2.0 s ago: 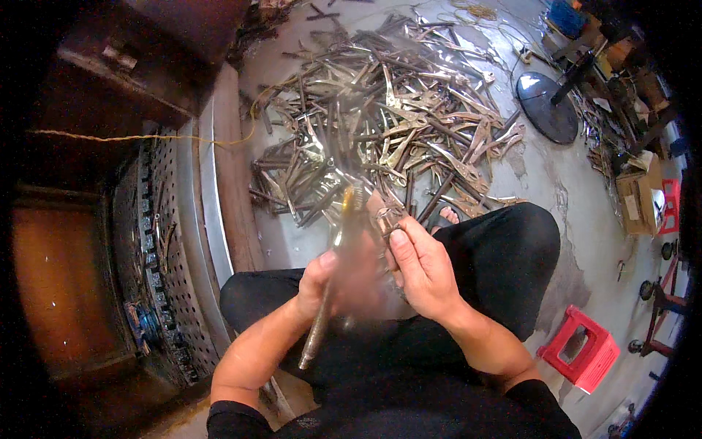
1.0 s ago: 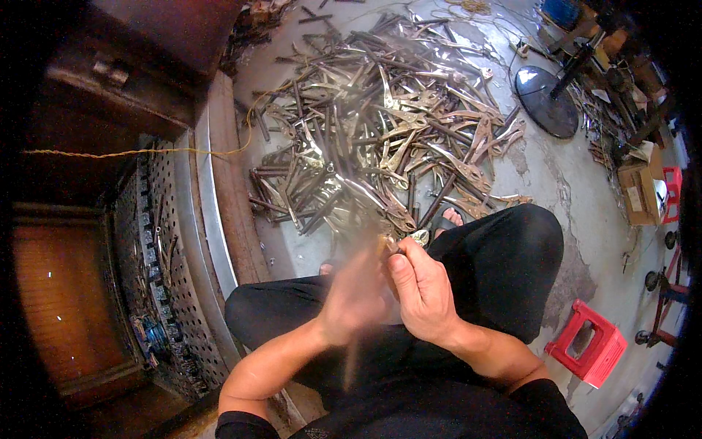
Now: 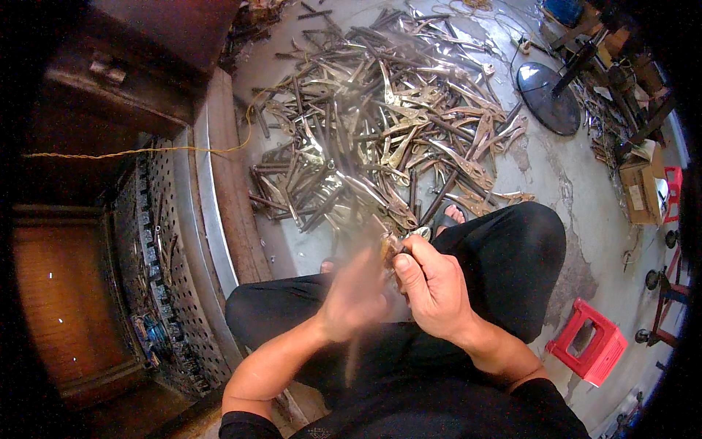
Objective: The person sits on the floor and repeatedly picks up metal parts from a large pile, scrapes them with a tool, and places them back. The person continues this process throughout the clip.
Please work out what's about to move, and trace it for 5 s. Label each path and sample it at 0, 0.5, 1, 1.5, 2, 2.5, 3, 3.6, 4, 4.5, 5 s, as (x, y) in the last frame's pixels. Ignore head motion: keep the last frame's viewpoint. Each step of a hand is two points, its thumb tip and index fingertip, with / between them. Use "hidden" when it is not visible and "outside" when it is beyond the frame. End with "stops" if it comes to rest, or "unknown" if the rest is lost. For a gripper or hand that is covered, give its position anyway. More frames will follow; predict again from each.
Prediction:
black-handled scraping knife: (397, 249) (397, 249) (398, 249) (400, 253) (397, 255) (458, 243) (418, 250) (396, 258) (394, 273) stops
metal locking pliers: (373, 280) (374, 281) (376, 279) (377, 282) (377, 282) (370, 253) (370, 252) (378, 269) (384, 275) (385, 277) (388, 279)
left hand: (384, 301)/(394, 255) (383, 303)/(391, 266) (382, 303)/(397, 259) (387, 304)/(397, 259) (389, 301)/(396, 267) (388, 279)/(375, 238) (387, 277)/(397, 254) (402, 300)/(392, 262) (383, 299)/(375, 249) (384, 304)/(383, 247) (384, 305)/(383, 249)
right hand: (395, 268)/(400, 270) (394, 269)/(397, 268) (395, 273)/(395, 270) (386, 273)/(395, 272) (381, 281)/(390, 274) (476, 218)/(450, 235) (424, 245)/(404, 253) (395, 270)/(397, 270) (393, 279)/(397, 280) (391, 284)/(397, 281) (394, 282)/(398, 292)

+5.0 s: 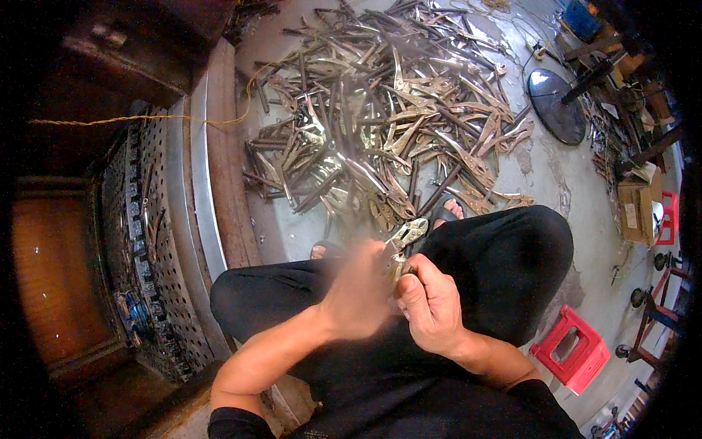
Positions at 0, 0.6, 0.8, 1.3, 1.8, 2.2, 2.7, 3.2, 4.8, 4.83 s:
black-handled scraping knife: (403, 270) (403, 263) (404, 265) (404, 269) (401, 268) (403, 270) (430, 247) (443, 253) (435, 238) (436, 239)
metal locking pliers: (391, 270) (390, 265) (391, 266) (392, 269) (388, 268) (391, 267) (333, 253) (162, 265) hidden hidden
left hand: (383, 297)/(388, 238) (399, 286)/(392, 263) (403, 287)/(396, 266) (401, 292)/(398, 271) (378, 299)/(391, 244) (379, 297)/(389, 238) (357, 272)/(345, 222) (140, 247)/(152, 246) (342, 117)/(343, 116) (342, 119)/(342, 118)
right hand: (400, 275)/(402, 285) (401, 272)/(400, 269) (402, 273)/(402, 270) (400, 272)/(400, 286) (399, 275)/(403, 288) (401, 275)/(393, 283) (444, 234)/(419, 242) (459, 220)/(439, 218) (444, 229)/(423, 245) (444, 229)/(423, 245)

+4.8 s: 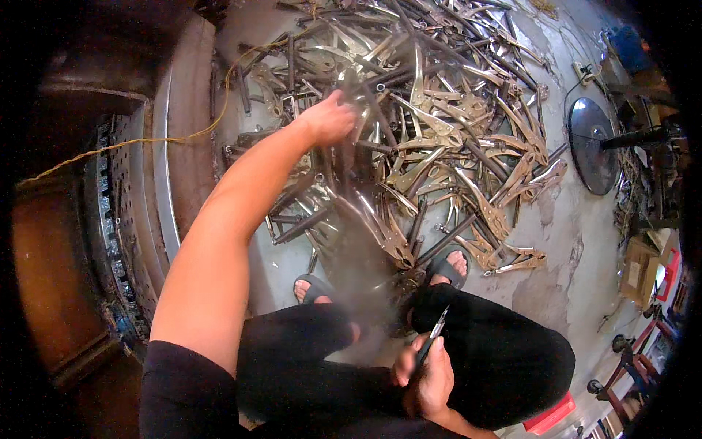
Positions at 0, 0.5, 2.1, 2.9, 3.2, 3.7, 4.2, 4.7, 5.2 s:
black-handled scraping knife: (428, 346) (426, 348) (398, 390) (386, 392) (391, 385) (465, 381) (459, 383) (384, 382) (373, 397)
metal locking pliers with spring: hidden hidden (297, 403) (342, 420) (348, 407) (283, 361) (272, 387) (345, 390) (351, 394)
left hand: (339, 131)/(339, 128) (337, 116)/(340, 115) (278, 427)/(328, 394) outside/(365, 390) (353, 437)/(371, 372) (333, 394)/(346, 351) (277, 408)/(336, 378) (358, 417)/(375, 369) (366, 406)/(362, 387)
right hand: (440, 338)/(413, 347) (436, 340)/(411, 350) (404, 394)/(392, 390) (383, 402)/(382, 394) (386, 398)/(377, 390) (498, 364)/(472, 365) (484, 369)/(456, 364) (382, 393)/(378, 388) (369, 406)/(372, 398)

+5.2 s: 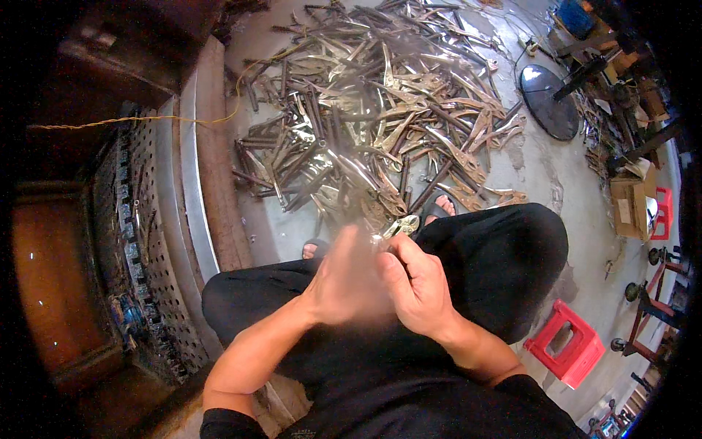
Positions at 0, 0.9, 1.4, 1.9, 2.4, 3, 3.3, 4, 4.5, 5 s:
black-handled scraping knife: (384, 249) (417, 259) (433, 242) (437, 220) (424, 223) (433, 228) (433, 231) (570, 180) (565, 212) (578, 221)
metal locking pliers with spring: (364, 263) (382, 267) (123, 261) (105, 256) hidden hidden hidden hidden hidden hidden
metal locking pliers with spring: hidden hidden (253, 167) (253, 167) (270, 170) (276, 153) (310, 148) (317, 133) stops
left hand: (381, 282)/(373, 249) (372, 273)/(353, 228) (119, 251)/(117, 259) (78, 247)/(85, 251) (292, 195)/(277, 192) (286, 161)/(292, 163) (318, 175)/(316, 166) (356, 209)/(365, 201) (376, 207)/(385, 194) (320, 159)/(304, 154)
right hand: (382, 255)/(384, 259) (427, 226)/(402, 237) (437, 205)/(418, 218) (436, 195)/(421, 208) (423, 201)/(406, 216) (433, 206)/(416, 222) (433, 208)/(417, 225) (575, 175)/(557, 179) (579, 196)/(561, 204) (583, 208)/(567, 217)

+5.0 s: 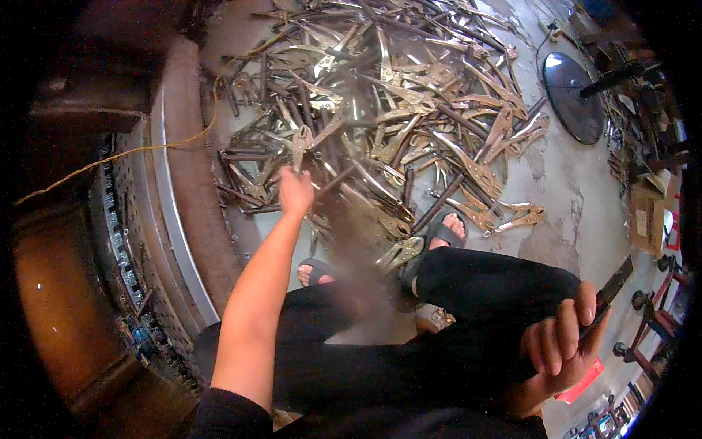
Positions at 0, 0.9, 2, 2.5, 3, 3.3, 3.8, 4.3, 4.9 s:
black-handled scraping knife: (598, 307) (592, 260) hidden (493, 218) stops
metal locking pliers with spring: (302, 147) (226, 251) (100, 317) (91, 317) (115, 281) (112, 275) (121, 249) (166, 233) (246, 222)
metal locking pliers: hidden hidden hidden hidden (343, 271) (335, 272) (351, 249) (365, 196) (371, 175)
left hand: (307, 172)/(289, 167) (160, 241)/(210, 234) (96, 355)/(129, 323) (86, 344)/(94, 267) (83, 273)/(100, 275) (86, 262)/(102, 266) (101, 236)/(117, 237) (196, 239)/(190, 230) (286, 247)/(259, 231)
right hand: (608, 301)/(587, 314) (608, 227)/(590, 222) (403, 120)/(407, 88) (365, 205)/(355, 194) (343, 286)/(321, 268) (330, 272)/(327, 277) (349, 248)/(355, 246) (379, 206)/(379, 192) (383, 199)/(377, 174)

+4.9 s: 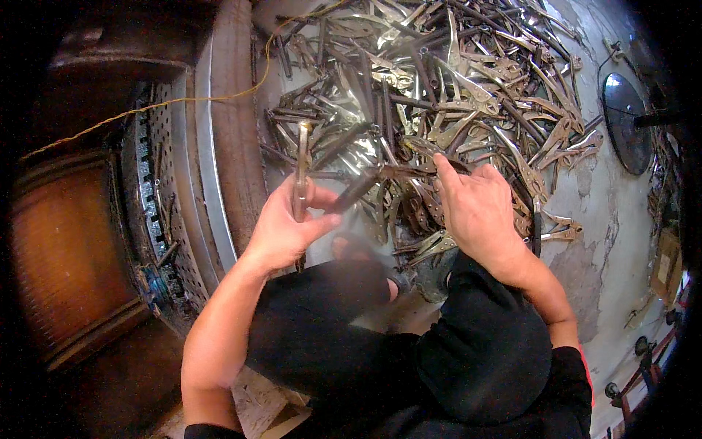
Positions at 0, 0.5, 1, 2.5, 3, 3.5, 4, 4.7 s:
metal locking pliers with spring: (302, 187) (234, 178) (208, 173) (395, 159) (408, 137) (408, 137) (408, 137) hidden
metal locking pliers: (437, 160) (444, 162) (476, 172) (495, 174) (421, 210) (301, 223) (329, 236) (387, 238)
metal locking pliers: (560, 229) (560, 229) (560, 229) (560, 229) (560, 229) (564, 231) (591, 253) (479, 241)
left hand: (337, 219)/(310, 197) (280, 181)/(261, 178) (230, 180)/(241, 173) (398, 164)/(389, 160) (426, 234)/(427, 225) (313, 241)/(320, 232) (348, 258)/(355, 245) (393, 276)/(417, 242)
right hand: (445, 187)/(444, 160) (459, 187)/(456, 163) (487, 171)/(475, 153) (501, 163)/(491, 143) (439, 211)/(430, 189) (560, 236)/(567, 216) (590, 262)/(596, 244) (474, 253)/(449, 203)

